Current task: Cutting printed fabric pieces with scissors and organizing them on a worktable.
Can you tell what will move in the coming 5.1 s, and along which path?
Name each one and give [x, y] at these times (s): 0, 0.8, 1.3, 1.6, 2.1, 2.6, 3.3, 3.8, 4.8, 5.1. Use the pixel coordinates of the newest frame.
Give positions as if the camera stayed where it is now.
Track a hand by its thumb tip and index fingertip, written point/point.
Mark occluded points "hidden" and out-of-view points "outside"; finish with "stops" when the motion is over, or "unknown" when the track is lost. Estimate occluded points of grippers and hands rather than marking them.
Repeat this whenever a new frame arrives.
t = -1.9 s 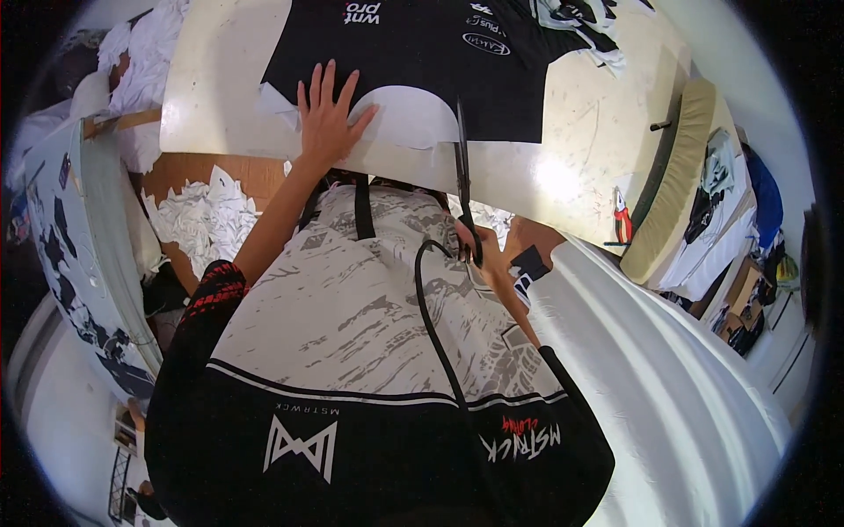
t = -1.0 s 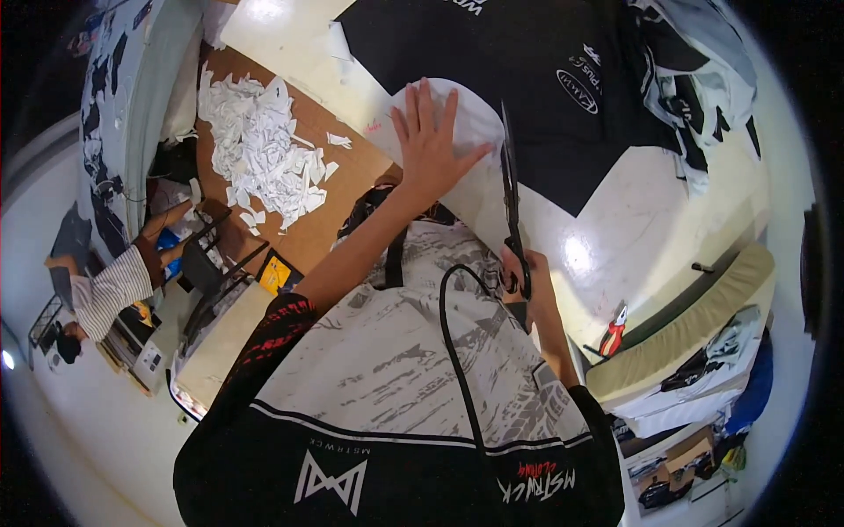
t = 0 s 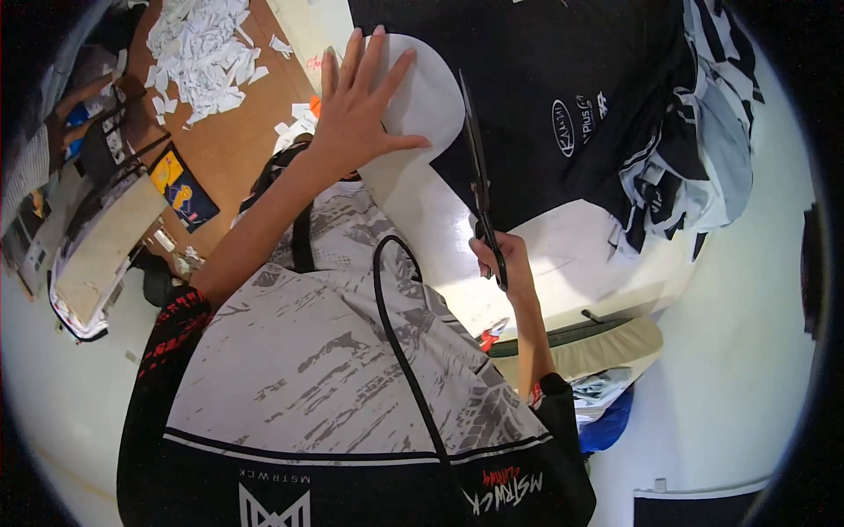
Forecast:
large black scissors: [481, 195] [512, 162] [538, 123] [550, 100] [539, 59] [521, 34] [467, 146] [453, 156] [474, 115] [473, 111]
black shirt panel with 'wnt pro' print: [547, 79] [546, 48] [544, 39] [575, 48] stops
white neckline fabric offcut: [419, 99] [415, 98] [410, 98] [412, 95] [409, 91] [405, 87] [385, 60] [397, 37] [421, 30] [425, 33]
left hand: [425, 143]/[414, 54] [417, 145]/[406, 55] [403, 148]/[387, 59] [403, 151]/[389, 58] unknown
right hand: [469, 242]/[475, 255] [512, 217]/[527, 228] [555, 176]/[582, 183] [579, 147]/[607, 149] [582, 104]/[606, 100] [573, 67]/[602, 53] [468, 200]/[485, 218] [444, 202]/[444, 225] [462, 159]/[473, 183] [461, 156]/[470, 177]

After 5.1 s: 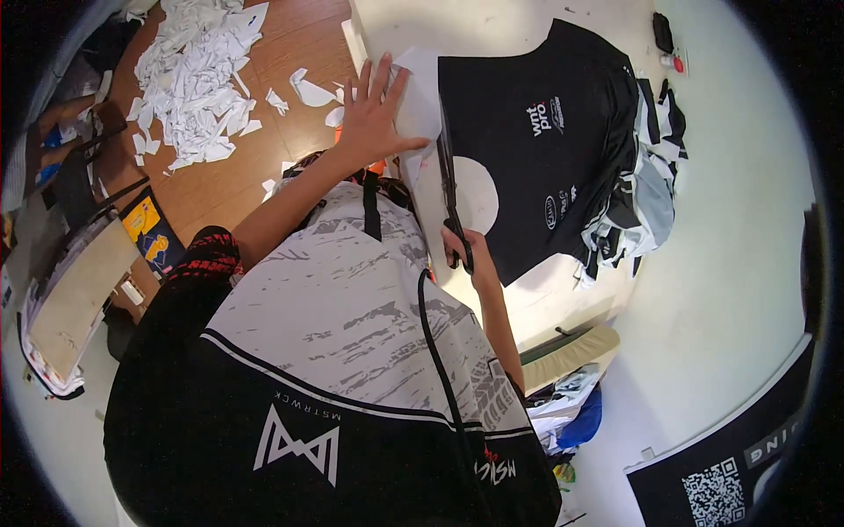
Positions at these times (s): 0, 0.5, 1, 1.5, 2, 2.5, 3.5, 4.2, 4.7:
large black scissors: [450, 195] [452, 174] [443, 144] [476, 192] [505, 296] [528, 318] [510, 294] [543, 315] [543, 315]
black shirt panel with 'wnt pro' print: [547, 158] [547, 158] [547, 158] [547, 158] [492, 95] [532, 182] outside hidden hidden
white neckline fabric offcut: [419, 132] [419, 127] [410, 120] [392, 64] hidden hidden hidden hidden hidden
black sleeve piece with tiger logo: hidden hidden hidden hidden hidden [658, 116] [620, 70] [528, 144] [536, 202]
left hand: [423, 139]/[407, 69] [424, 146]/[404, 72] [422, 150]/[400, 75] [401, 95]/[392, 43] [423, 60]/[402, 3] [473, 256]/[483, 254] [600, 117]/[616, 78] [476, 176]/[478, 172] [532, 141]/[499, 154]
right hand: [440, 231]/[446, 247] [440, 211]/[446, 232] [427, 181]/[438, 209] [445, 228]/[447, 258] [487, 304]/[471, 321] [507, 321]/[486, 336] [480, 300]/[468, 308] [531, 244]/[547, 235] [592, 259]/[604, 241]

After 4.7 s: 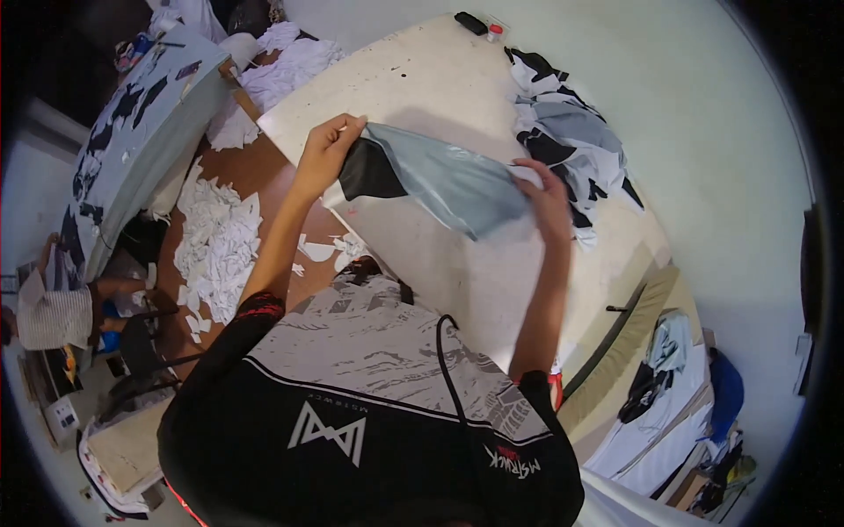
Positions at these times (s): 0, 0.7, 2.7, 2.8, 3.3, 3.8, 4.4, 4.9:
large black scissors: [556, 290] [556, 290] [556, 290] [556, 290] [556, 290] [559, 288] [558, 292] [503, 349]
black sleeve piece with tiger logo: [442, 178] [460, 188] [568, 118] [563, 116] [512, 138] [470, 195] [470, 203] [461, 212]
left hand: [362, 122]/[359, 144] [438, 201]/[439, 185] outside outside [414, 71]/[409, 72] [383, 173]/[384, 155] [390, 204]/[383, 185] [394, 223]/[391, 195]
right hand: [516, 185]/[514, 166] [475, 247]/[493, 234] [763, 232]/[748, 221] [752, 221]/[736, 217] [601, 218]/[604, 213] [541, 320]/[557, 313] [536, 322]/[555, 318] [481, 380]/[480, 378]

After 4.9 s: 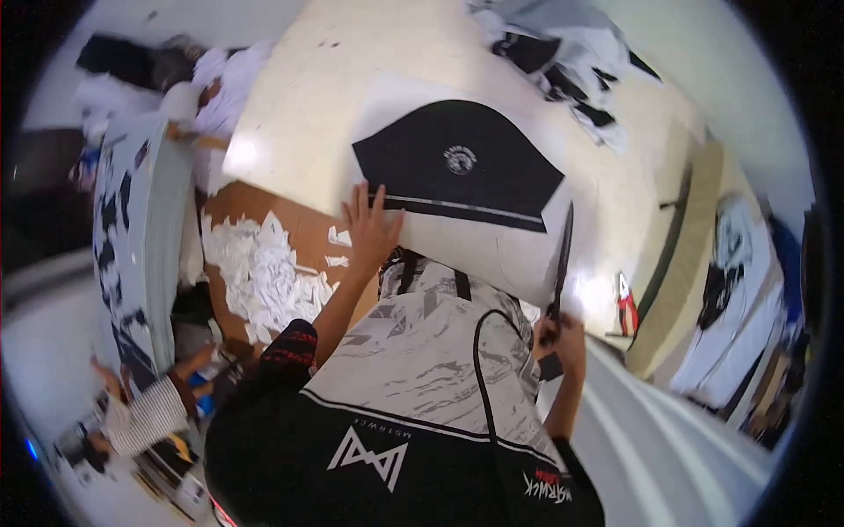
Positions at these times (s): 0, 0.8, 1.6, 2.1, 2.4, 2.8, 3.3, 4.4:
large black scissors: [561, 279] [545, 307] [555, 285] [554, 283] [554, 281] [552, 280] [547, 268] [535, 254]
black sleeve piece with tiger logo: [458, 163] [437, 180] [435, 177] [432, 177] [432, 177] [432, 173] [434, 174] [432, 186]
left hand: [398, 213]/[380, 188] [339, 174]/[314, 155] [338, 169]/[314, 151] [338, 170]/[312, 151] [338, 169]/[313, 151] [338, 168]/[312, 149] [339, 170]/[314, 152] [339, 214]/[330, 193]
right hand: [551, 319]/[549, 317] [550, 341]/[551, 354] [565, 309]/[565, 322] [555, 314]/[563, 325] [556, 316]/[565, 325] [553, 315]/[561, 327] [555, 293]/[557, 309] [530, 271]/[530, 294]

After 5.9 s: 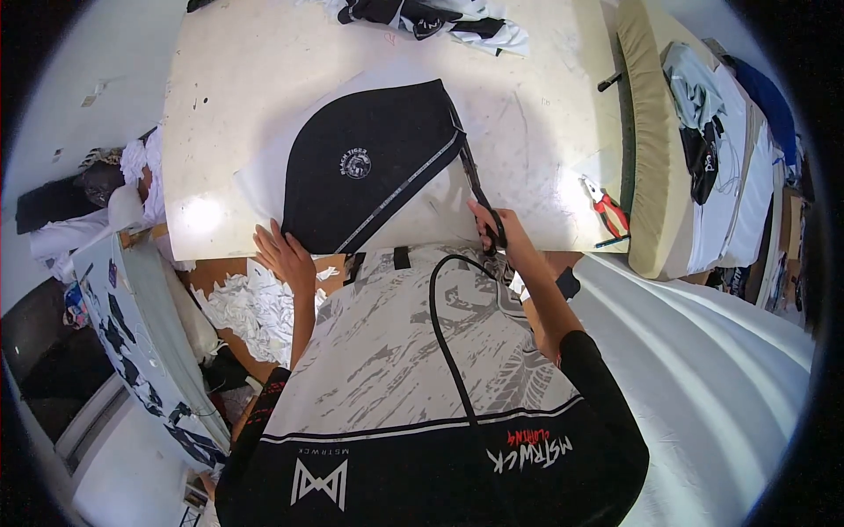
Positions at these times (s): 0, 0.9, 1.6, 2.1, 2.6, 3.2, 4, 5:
large black scissors: [476, 184] [476, 173] [471, 159] [497, 184] [503, 209] [493, 217] [455, 198] [460, 210]
black sleeve piece with tiger logo: [360, 166] [359, 165] [360, 164] [354, 162] [312, 160] [297, 167] [305, 166] [316, 162]
left hand: [287, 235]/[273, 220] [288, 237]/[274, 220] [288, 236]/[274, 220] [273, 212]/[255, 197] [317, 158]/[285, 147] [331, 180]/[299, 164] [349, 199]/[323, 185] [362, 198]/[336, 183]
right hand: [471, 204]/[484, 229] [472, 195]/[486, 219] [467, 179]/[485, 204] [488, 202]/[496, 228] [504, 235]/[517, 258] [512, 250]/[524, 262] [470, 226]/[494, 239] [471, 243]/[484, 258]

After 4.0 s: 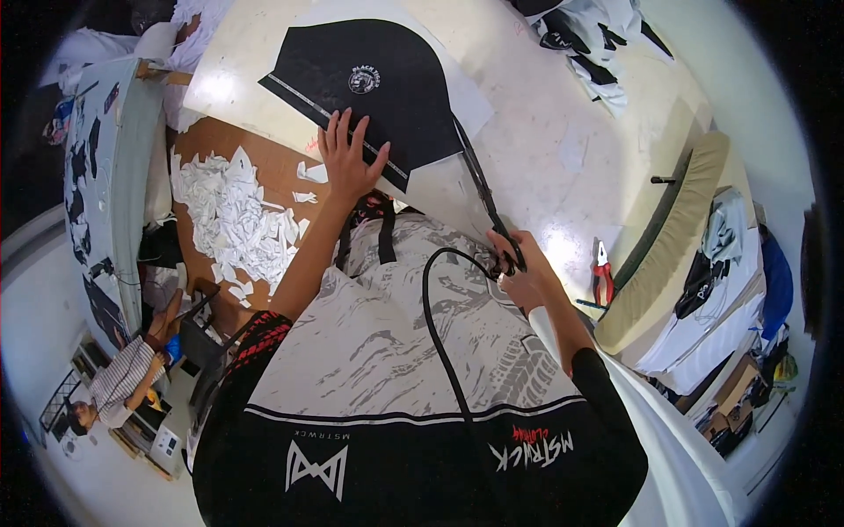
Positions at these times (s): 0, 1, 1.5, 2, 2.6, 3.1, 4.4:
large black scissors: [487, 198] [481, 209] [483, 200] [480, 189] [484, 176] [482, 161] [491, 128]
black sleeve piece with tiger logo: [361, 90] [373, 92] [376, 96] [380, 96] [379, 93] stops
left hand: [385, 144]/[369, 117] [398, 150]/[381, 122] [404, 154]/[386, 126] [407, 155]/[389, 127] [408, 156]/[389, 127] [402, 158]/[385, 127] [398, 160]/[381, 129]
right hand: [487, 231]/[501, 252] [477, 245]/[480, 263] [476, 231]/[483, 253] [471, 217]/[482, 242] [479, 200]/[489, 225] [477, 186]/[488, 212] [498, 157]/[516, 184]

